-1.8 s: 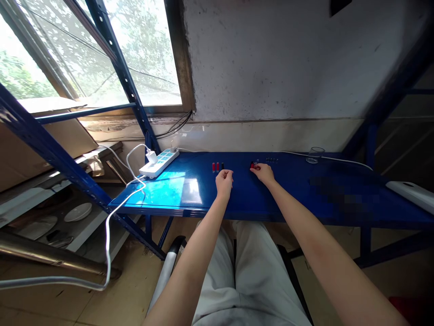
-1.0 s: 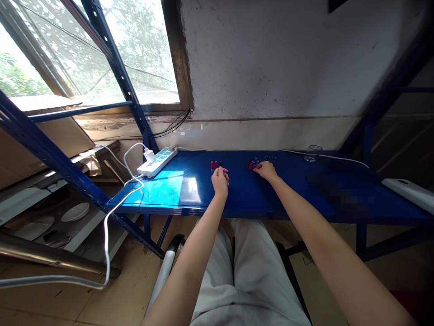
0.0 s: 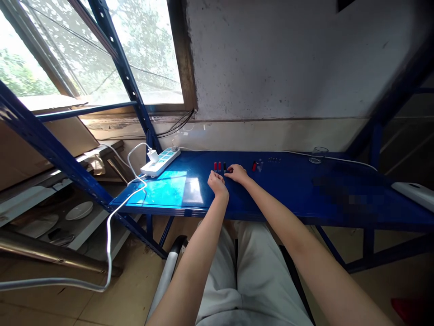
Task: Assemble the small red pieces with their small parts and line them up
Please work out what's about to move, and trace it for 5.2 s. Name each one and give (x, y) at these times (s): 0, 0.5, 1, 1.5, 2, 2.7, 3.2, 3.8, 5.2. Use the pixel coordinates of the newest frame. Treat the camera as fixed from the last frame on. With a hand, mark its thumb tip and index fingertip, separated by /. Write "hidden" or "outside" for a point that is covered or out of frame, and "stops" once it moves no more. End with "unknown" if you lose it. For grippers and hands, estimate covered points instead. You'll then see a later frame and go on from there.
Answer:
small red-handled screwdriver: (230, 170) (228, 169) (240, 175) (248, 175) (247, 174) (247, 175) (245, 173) stops
small black plug sleeve: (224, 166) (224, 167) (234, 171) (239, 174) (243, 173) (242, 175) stops
right hand: (225, 175)/(227, 171) (224, 172)/(225, 172) (238, 175)/(238, 176) (246, 173)/(243, 172) (248, 171)/(248, 179) (248, 172)/(249, 179) (246, 172)/(247, 180) (247, 171)/(247, 180) (246, 173)/(245, 177)

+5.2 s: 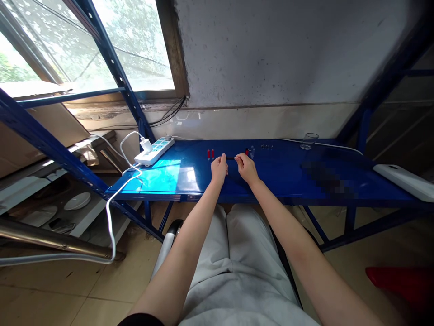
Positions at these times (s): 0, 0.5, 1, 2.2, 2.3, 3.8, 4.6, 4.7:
left hand: (225, 154)/(226, 165) (228, 153)/(230, 158) (230, 155)/(231, 156) (228, 154)/(228, 161) (228, 154)/(227, 161) (225, 153)/(225, 160) (233, 156)/(232, 155) (233, 156)/(232, 155)

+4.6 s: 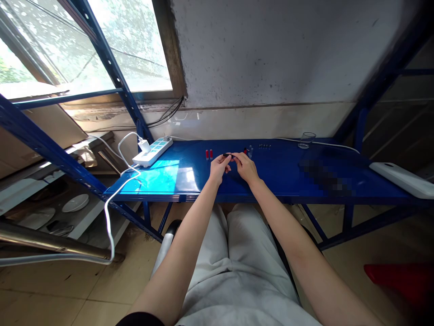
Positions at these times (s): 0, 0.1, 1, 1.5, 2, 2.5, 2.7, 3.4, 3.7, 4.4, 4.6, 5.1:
small red-handled screwdriver: hidden hidden (245, 158) (246, 159) (263, 159) (257, 157) (255, 157) (254, 158) (224, 160) (215, 155) (219, 155) (234, 158)
small black plug sleeve: (226, 156) (226, 155) (220, 155) (221, 156) (233, 160) (241, 155) (244, 154) (244, 157) (244, 157) (244, 157) (244, 157) hidden
small red plug sleeve: (211, 153) (211, 153) (211, 153) (211, 153) (211, 153) (211, 153) (211, 153) (211, 153) (211, 153) (210, 152) (213, 153) (224, 158)
small silver metal insert: (231, 155) (231, 155) (236, 151) (238, 151) (255, 158) (251, 156) (250, 157) (249, 157) (250, 157) (250, 157) (250, 157) hidden
left hand: (231, 156)/(231, 154) (231, 156)/(231, 154) (225, 154)/(225, 155) (226, 155)/(226, 155) (240, 162)/(238, 161) (245, 158)/(242, 160) (247, 158)/(244, 160) (233, 155)/(233, 155) (201, 154)/(206, 156) (200, 158)/(203, 159) (202, 155)/(204, 155) (221, 155)/(222, 156)
right hand: (236, 158)/(230, 155) (236, 158)/(230, 155) (239, 156)/(237, 154) (240, 155)/(238, 155) (256, 159)/(255, 159) (251, 159)/(253, 160) (250, 159)/(252, 161) (247, 159)/(249, 161) (220, 162)/(220, 161) (210, 158)/(213, 157) (216, 158)/(217, 157) (231, 157)/(229, 158)

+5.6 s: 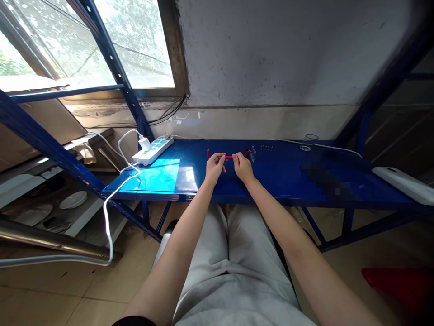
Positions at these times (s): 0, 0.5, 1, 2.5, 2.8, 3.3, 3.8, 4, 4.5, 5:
small red plug sleeve: (228, 158) (228, 157) (229, 158) (227, 158) (227, 158) (226, 158) (226, 159) (226, 159) (225, 159) (219, 157)
left hand: (226, 155)/(226, 156) (227, 156)/(226, 155) (227, 156)/(227, 156) (226, 156)/(225, 156) (225, 155)/(224, 156) (224, 156)/(224, 157) (224, 155)/(224, 157) (223, 156)/(223, 157) (223, 155)/(223, 157) (214, 153)/(216, 158)
right hand: (234, 156)/(234, 162) (235, 155)/(234, 162) (235, 155)/(235, 162) (232, 159)/(229, 157) (231, 159)/(228, 158) stops

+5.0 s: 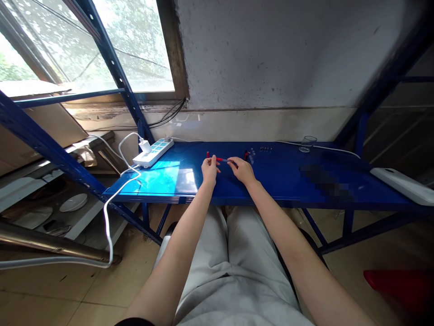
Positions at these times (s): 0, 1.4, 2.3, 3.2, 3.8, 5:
small red-handled screwdriver: (235, 164) (233, 168) (253, 163) (251, 163) (257, 165) (263, 163)
small red plug sleeve: (218, 159) (227, 165) (247, 162) stops
small silver metal insert: (224, 160) hidden hidden hidden (252, 162) (254, 164)
left hand: (214, 155)/(215, 161) (216, 157)/(219, 162) (215, 159)/(220, 163) (216, 159)/(221, 163) (215, 159)/(220, 163) (192, 142)/(193, 147)
right hand: (229, 163)/(226, 161) (225, 168)/(227, 170) (247, 165)/(250, 168) (246, 166)/(248, 167) (253, 168)/(253, 169) (258, 160)/(261, 161)

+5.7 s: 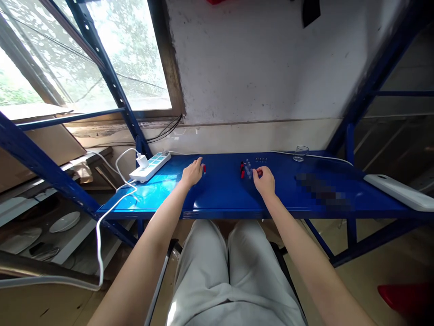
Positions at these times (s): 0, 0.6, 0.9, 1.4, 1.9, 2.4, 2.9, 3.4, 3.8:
small red-handled screwdriver: (260, 173) (252, 174) (225, 173) (226, 175) (228, 175) (228, 175) (228, 176) (240, 174) (257, 179)
small red plug sleeve: (205, 168) (213, 169) (211, 172) (219, 174) (216, 173) (211, 171) (207, 170) (223, 174) (242, 179)
small silver metal insert: (205, 173) (216, 171) (216, 172) (218, 173) (221, 173) (219, 172) (219, 172) (235, 169) (250, 178)
left hand: (203, 165)/(202, 158) (208, 166)/(210, 168) (207, 169)/(210, 171) (217, 170)/(219, 173) (212, 168)/(215, 172) (215, 169)/(216, 171) (209, 168)/(209, 171) (228, 175)/(227, 176) (247, 180)/(244, 182)
right hand: (255, 170)/(257, 174) (248, 171)/(249, 174) (222, 171)/(223, 175) (224, 171)/(226, 179) (224, 171)/(227, 179) (223, 172)/(224, 175) (224, 175)/(224, 176) (233, 173)/(235, 174) (251, 181)/(254, 182)

